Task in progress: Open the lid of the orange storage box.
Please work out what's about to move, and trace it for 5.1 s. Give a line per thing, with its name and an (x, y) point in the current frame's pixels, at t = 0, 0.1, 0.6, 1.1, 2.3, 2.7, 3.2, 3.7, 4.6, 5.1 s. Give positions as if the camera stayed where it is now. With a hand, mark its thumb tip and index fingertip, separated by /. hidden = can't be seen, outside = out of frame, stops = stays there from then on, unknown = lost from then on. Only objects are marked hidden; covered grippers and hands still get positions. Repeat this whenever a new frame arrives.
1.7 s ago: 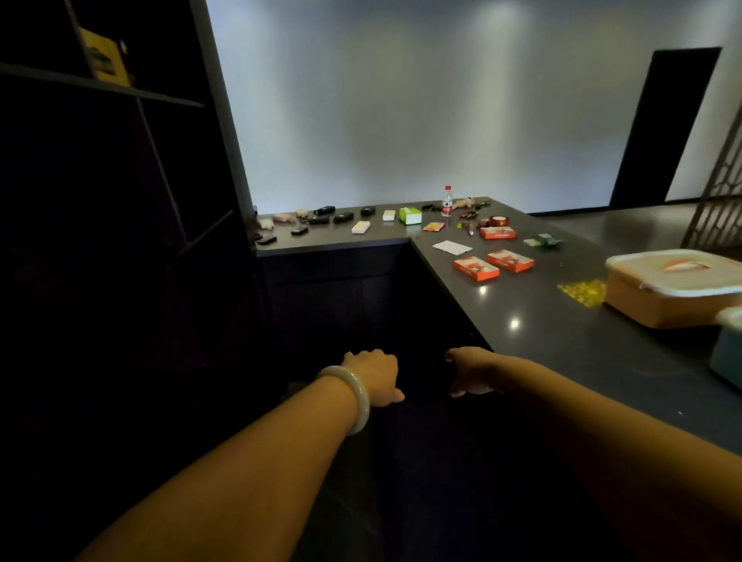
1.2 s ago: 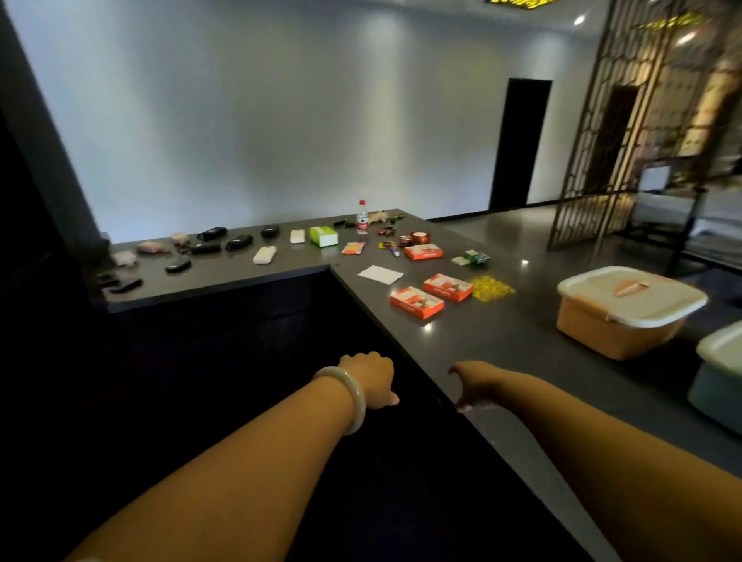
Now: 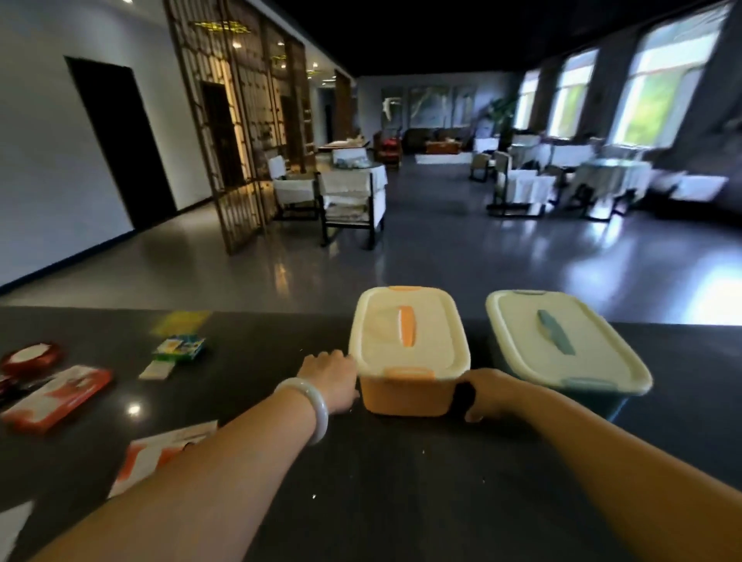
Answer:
orange storage box: (407, 392) (407, 392) (407, 392) (407, 419) outside outside outside stops
cream lid with orange handle: (408, 330) (408, 330) (408, 330) (408, 347) (339, 544) outside outside stops
left hand: (357, 387)/(349, 369) (357, 357)/(353, 345) (373, 311)/(359, 310) (359, 329)/(357, 340) (256, 504)/(254, 481) (257, 537)/(238, 470) outside/(287, 501) outside/(289, 507) (324, 490)/(320, 434) (325, 488)/(321, 434)
right hand: (468, 421)/(457, 387) (469, 401)/(469, 382) (443, 327)/(461, 320) (457, 330)/(462, 319) (423, 534)/(443, 482) (410, 558)/(431, 507) outside outside (346, 420)/(349, 420) (350, 401)/(357, 412)

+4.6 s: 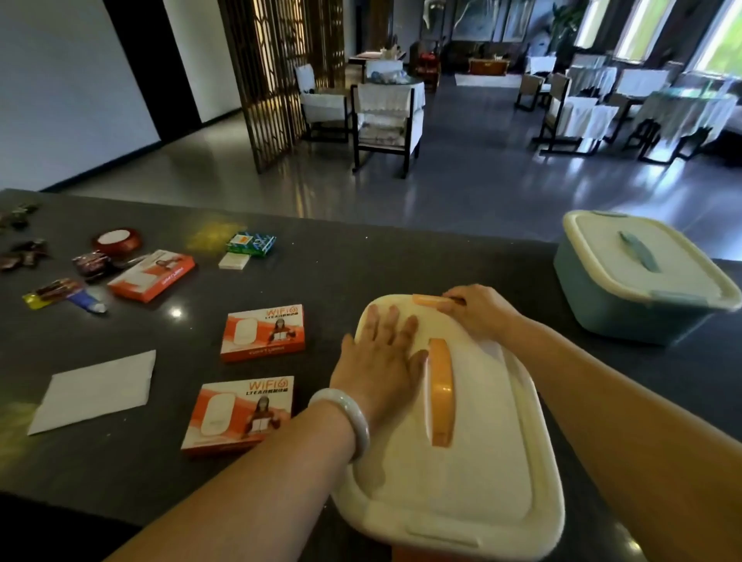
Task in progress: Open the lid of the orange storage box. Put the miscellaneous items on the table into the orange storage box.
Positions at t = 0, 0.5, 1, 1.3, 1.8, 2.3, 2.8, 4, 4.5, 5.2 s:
cream lid with orange handle: (446, 417) (446, 417) (446, 417) (440, 415) (446, 400) (693, 405) (648, 463) (631, 470) stops
left hand: (425, 357)/(416, 314) (427, 355)/(416, 315) (428, 352)/(416, 314) (390, 356)/(369, 318) (376, 374)/(346, 328) (606, 369)/(553, 314) (587, 450)/(544, 402) (538, 396)/(505, 346) (178, 409)/(159, 384) (176, 385)/(162, 367)
right hand: (436, 307)/(436, 309) (440, 291)/(440, 304) (475, 339)/(498, 305) (505, 409)/(543, 379) (514, 411)/(545, 384) outside (712, 480)/(734, 447) (550, 371)/(567, 323) (233, 377)/(255, 361) (220, 384)/(238, 354)

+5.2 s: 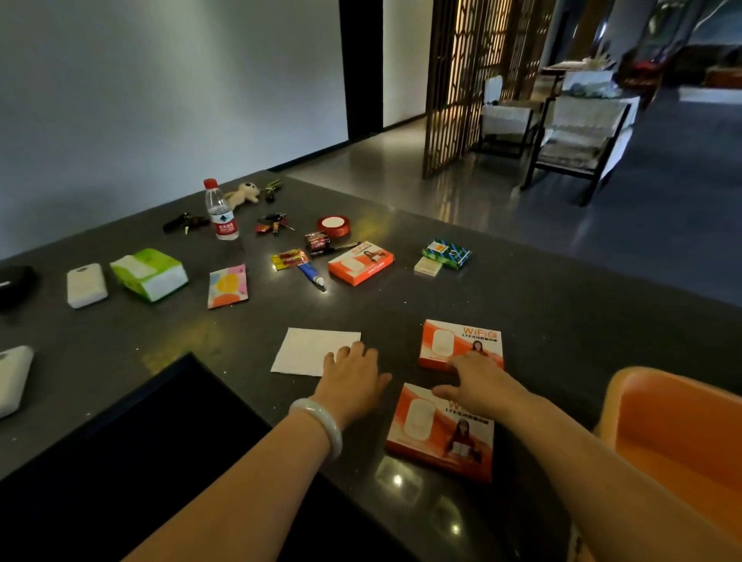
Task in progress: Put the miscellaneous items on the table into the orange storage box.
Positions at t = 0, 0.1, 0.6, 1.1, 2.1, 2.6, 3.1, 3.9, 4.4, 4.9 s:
white paper sheet: (313, 350) (313, 350) (313, 351) (335, 355) (336, 357) (330, 353) (385, 310) outside outside (724, 522)
orange and white WiFi carton: (443, 430) (443, 430) (437, 429) (429, 420) (402, 406) (404, 411) (460, 367) outside outside outside
left hand: (390, 376)/(376, 353) (385, 374)/(373, 350) (372, 381)/(367, 351) (344, 356)/(340, 327) (329, 355)/(325, 311) (322, 342)/(326, 335) (374, 294)/(383, 284) (671, 409)/(711, 404) (685, 456)/(710, 442) (655, 469)/(667, 453)
right hand: (430, 391)/(442, 366) (425, 391)/(436, 361) (404, 448)/(412, 381) (397, 441)/(427, 371) (373, 426)/(406, 362) (379, 443)/(416, 374) (430, 397)/(481, 322) outside outside outside

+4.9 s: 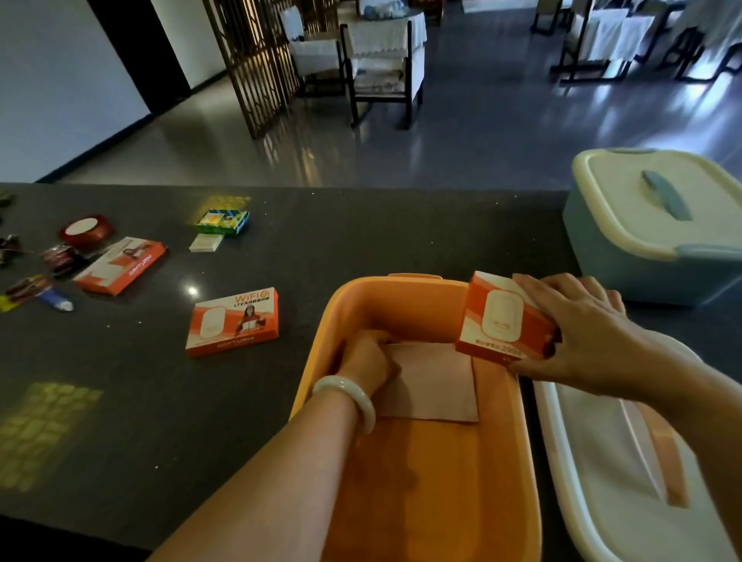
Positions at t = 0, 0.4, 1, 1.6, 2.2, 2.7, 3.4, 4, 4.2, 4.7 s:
white paper sheet: (427, 381) (427, 381) (417, 398) (417, 398) hidden hidden hidden hidden hidden hidden
orange and white WiFi carton: (512, 321) (509, 320) (511, 321) (409, 349) (419, 371) (415, 372) (415, 372) (416, 374) (422, 384) (422, 384)
left hand: (396, 358)/(397, 342) (397, 339)/(401, 341) (395, 323)/(405, 301) (336, 313)/(331, 281) (335, 314)/(329, 279) (334, 315)/(327, 280) (334, 315)/(326, 279) (338, 315)/(331, 280) (319, 308)/(316, 291) (196, 356)/(202, 359)
right hand: (500, 362)/(516, 264) (498, 363)/(513, 263) (498, 365)/(513, 265) (390, 385)/(391, 301) (406, 409)/(400, 326) (403, 409)/(399, 328) (404, 413)/(398, 327) (388, 392)/(387, 317) (395, 326)/(390, 302) (289, 307)/(272, 305)

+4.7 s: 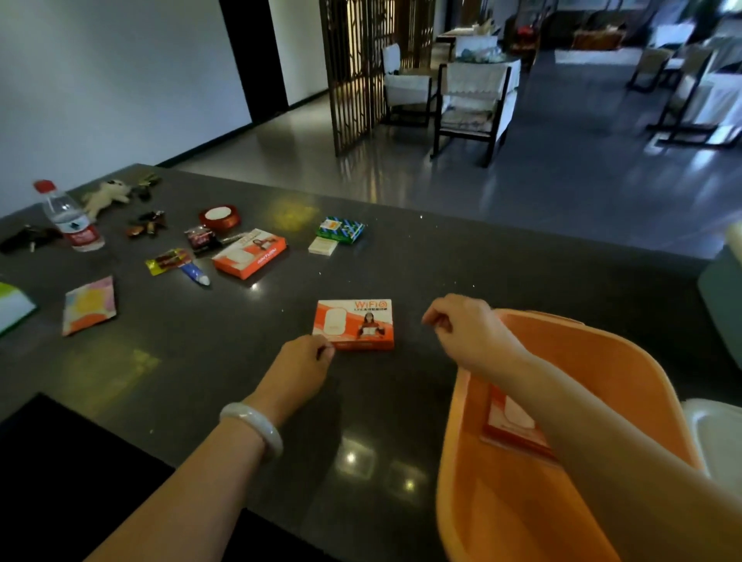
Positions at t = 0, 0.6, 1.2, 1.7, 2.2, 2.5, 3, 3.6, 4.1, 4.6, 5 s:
orange and white WiFi carton: (354, 323) (348, 320) (318, 282) (319, 281) (332, 288) (381, 265) (622, 307) (602, 311) (585, 301) (582, 306) (581, 306)
orange and white WiFi carton: (249, 253) (249, 253) (249, 253) (259, 242) (269, 250) (307, 243) (496, 310) (598, 401) (590, 410) stops
left hand: (333, 348)/(337, 353) (274, 320)/(266, 283) (263, 254)/(245, 230) (266, 264)/(246, 233) (270, 279)/(262, 239) (303, 277)/(306, 227) (474, 362)/(481, 275) (549, 440)/(566, 347) (537, 452)/(553, 356) (524, 434)/(542, 357) (526, 429)/(547, 358)
right hand: (437, 321)/(419, 316) (338, 347)/(345, 285) (296, 301)/(325, 258) (298, 302)/(324, 258) (315, 312)/(339, 258) (361, 294)/(388, 223) (599, 345)/(650, 254) (585, 340)/(624, 278) (570, 332)/(605, 273) (568, 334)/(598, 278) (568, 334)/(599, 279)

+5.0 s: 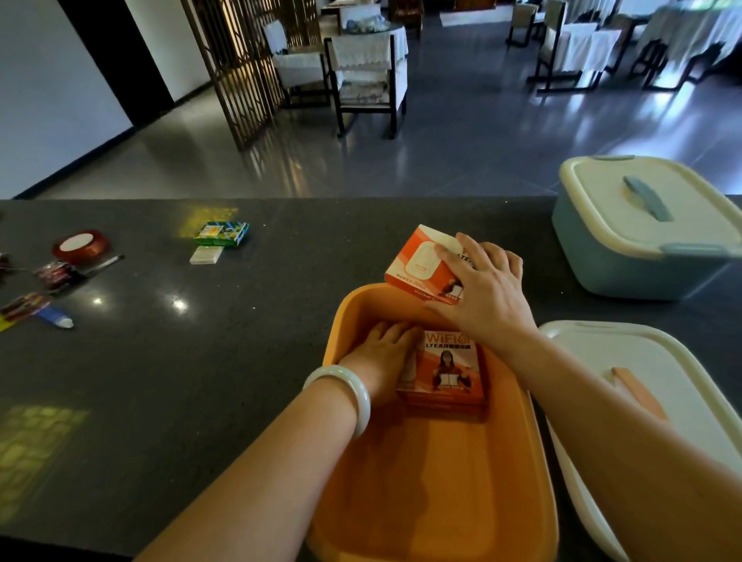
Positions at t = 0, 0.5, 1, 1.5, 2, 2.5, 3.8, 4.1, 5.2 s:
orange and white WiFi carton: (434, 268) (433, 267) (432, 266) (433, 266) (431, 270) (411, 351) (419, 354) stops
orange and white WiFi carton: (439, 365) (440, 365) (438, 365) (437, 366) (390, 394) stops
left hand: (411, 392)/(421, 321) (412, 376)/(424, 321) (409, 381)/(424, 322) (408, 380)/(425, 321) (373, 342)/(369, 283) (349, 321)/(342, 300) stops
right hand: (425, 296)/(443, 239) (425, 297)/(443, 239) (425, 297)/(443, 240) (424, 297)/(443, 239) (420, 300)/(437, 242) (407, 382)/(399, 299) (417, 389)/(408, 307) stops

